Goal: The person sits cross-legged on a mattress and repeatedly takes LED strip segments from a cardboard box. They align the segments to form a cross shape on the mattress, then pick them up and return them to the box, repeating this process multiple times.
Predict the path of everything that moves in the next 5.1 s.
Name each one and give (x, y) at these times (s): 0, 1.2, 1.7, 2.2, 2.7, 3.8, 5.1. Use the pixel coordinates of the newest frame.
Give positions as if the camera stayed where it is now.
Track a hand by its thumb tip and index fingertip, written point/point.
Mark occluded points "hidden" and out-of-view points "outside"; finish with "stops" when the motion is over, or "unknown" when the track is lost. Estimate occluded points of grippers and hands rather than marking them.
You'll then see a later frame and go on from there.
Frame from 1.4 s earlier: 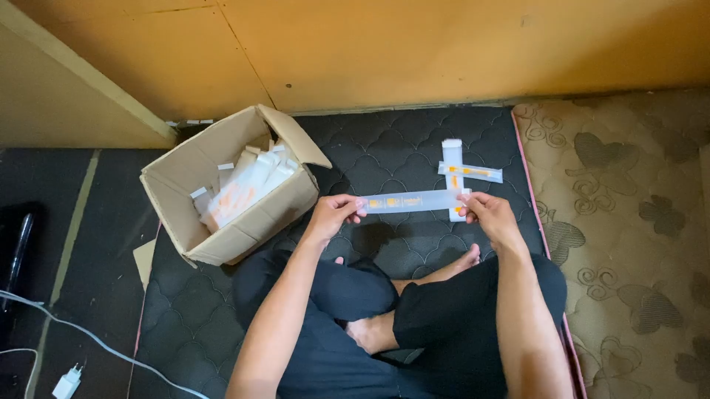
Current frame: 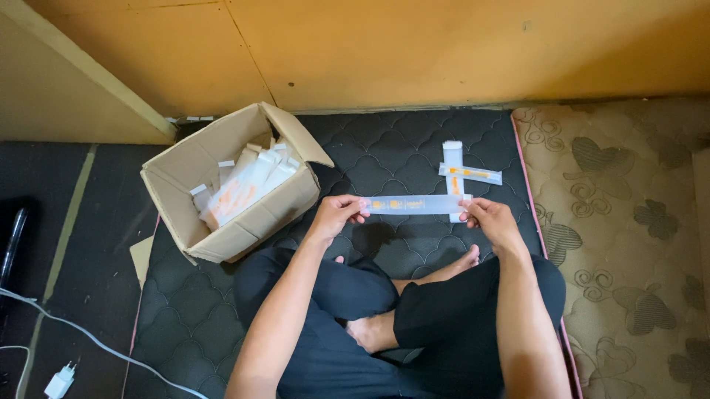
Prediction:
right hand: (466, 205)/(460, 204) (448, 197)/(447, 216) (449, 200)/(447, 215) (453, 201)/(450, 214) (460, 208)/(459, 198) (454, 207)/(456, 204) (452, 209)/(453, 207)

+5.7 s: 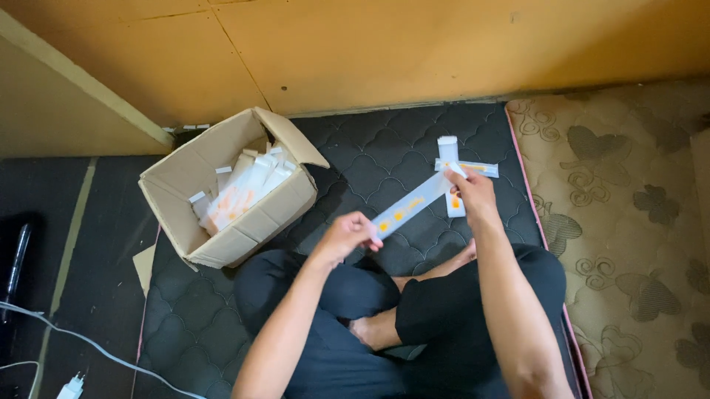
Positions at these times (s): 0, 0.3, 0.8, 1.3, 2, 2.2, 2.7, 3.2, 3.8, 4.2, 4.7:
clear plastic sleeve with orange print: (415, 202) (414, 202) (401, 209) (400, 211) (398, 211) (398, 211) (400, 211) (397, 193) (396, 201) stops
left hand: (375, 230)/(374, 230) (402, 253)/(397, 255) (410, 261)/(406, 266) (406, 261)/(402, 266) (404, 261)/(396, 265) (404, 261)/(397, 265) (404, 230)/(404, 231) (389, 160)/(393, 154) (384, 166)/(391, 160) (388, 167)/(394, 161) (388, 169)/(386, 149)
right hand: (446, 173)/(448, 177) (420, 156)/(425, 163) (391, 167)/(394, 171) (390, 168)/(395, 173) (388, 169)/(392, 173) (386, 168)/(392, 173) (394, 198)/(395, 181) (401, 221)/(393, 239) (399, 237)/(396, 245) stops

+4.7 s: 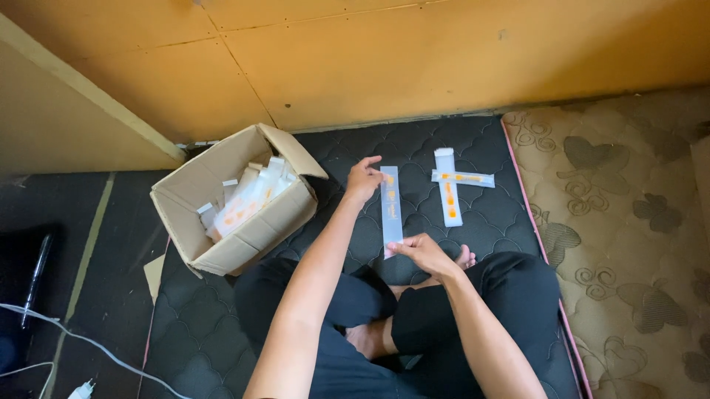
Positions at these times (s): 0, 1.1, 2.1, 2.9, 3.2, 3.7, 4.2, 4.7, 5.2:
left hand: (383, 178)/(381, 159) (352, 181)/(352, 176) (346, 208)/(349, 208) (348, 207)/(351, 205) (348, 206)/(351, 201) (349, 205)/(349, 195) (346, 207)/(348, 199) stops
right hand: (392, 246)/(388, 250) (419, 222)/(421, 223) (437, 204)/(438, 204) (440, 202)/(439, 207) (443, 201)/(442, 200) (435, 208)/(441, 196) (438, 207)/(445, 198) stops

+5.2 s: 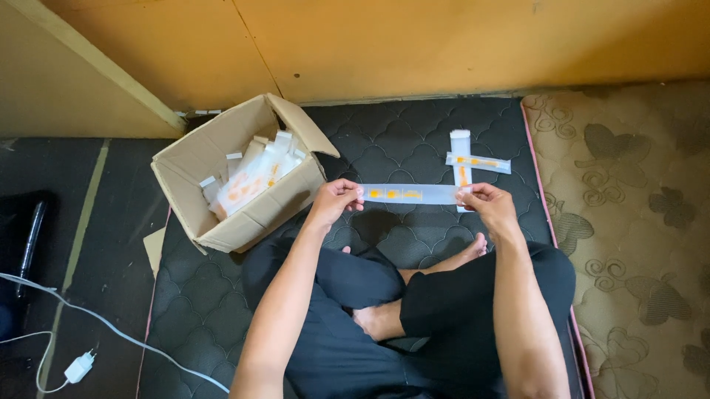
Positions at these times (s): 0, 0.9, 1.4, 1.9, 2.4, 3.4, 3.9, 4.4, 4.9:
clear plastic sleeve with orange print: (412, 194) (416, 195) (416, 194) (412, 187) (419, 198) (430, 179) (447, 172) (452, 178) (452, 178)
narrow plastic sleeve with orange print: (479, 163) (479, 163) (479, 163) (479, 163) (479, 163) (464, 160) (467, 155) stops
left hand: (359, 193)/(361, 188) (411, 250)/(407, 249) (412, 249)/(408, 248) (409, 212)/(384, 191) (415, 191)/(417, 182) (422, 177)/(423, 159) (439, 167)/(439, 146) (445, 171)/(429, 145) (428, 158)/(422, 144)
right hand: (459, 198)/(464, 189) (415, 147)/(426, 134) (414, 147)/(425, 134) (411, 154)/(416, 140) (417, 153)/(423, 141) (459, 166)/(463, 156) (472, 168)/(472, 158) (473, 166)/(467, 156) (469, 165)/(473, 147)

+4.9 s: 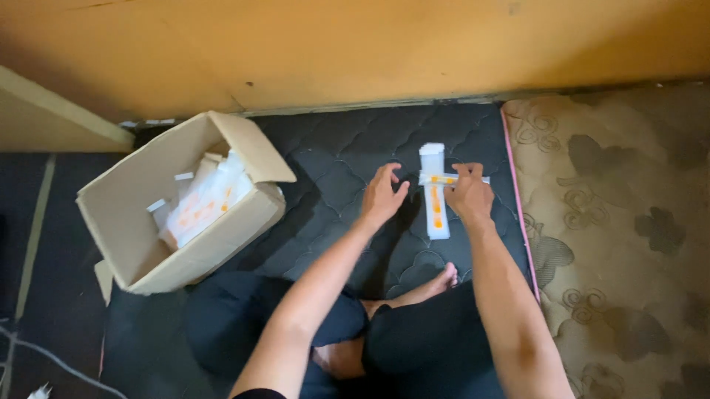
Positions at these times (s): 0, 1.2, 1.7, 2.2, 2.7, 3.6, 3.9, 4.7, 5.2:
clear plastic sleeve with orange print: hidden hidden (219, 198) (184, 186) (333, 200) (373, 227) stops
left hand: (406, 184)/(399, 168) (241, 222)/(235, 204) (216, 219)/(220, 212) (147, 195)/(170, 209) (281, 206)/(290, 202) (321, 225)/(328, 224) stops
right hand: (451, 189)/(456, 169) (247, 210)/(232, 196) (227, 208)/(231, 200) (213, 182)/(232, 169) (376, 209)/(381, 209) (424, 229)/(426, 236) stops

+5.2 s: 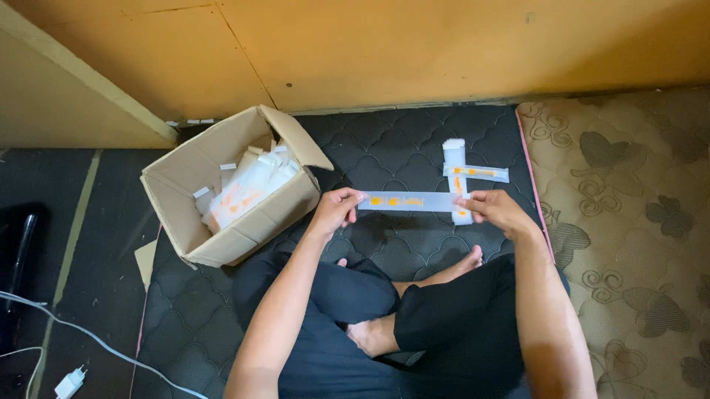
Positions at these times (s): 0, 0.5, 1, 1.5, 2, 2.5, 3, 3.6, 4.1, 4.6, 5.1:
left hand: (360, 197)/(364, 196) (356, 189)/(364, 192) (362, 201)/(361, 183) (358, 199)/(363, 193) (358, 200)/(362, 195) (359, 202)/(364, 197) (361, 201)/(364, 197) (359, 199)/(362, 196) (357, 198)/(359, 195) (357, 199)/(360, 195) (385, 236)/(384, 237)
right hand: (461, 203)/(460, 209) (468, 181)/(458, 194) (460, 201)/(462, 186) (462, 201)/(459, 196) (463, 202)/(459, 198) (464, 204)/(461, 199) (433, 208)/(426, 213) (408, 192)/(409, 204) (443, 193)/(449, 205) (440, 192)/(446, 205) (434, 166)/(438, 171)

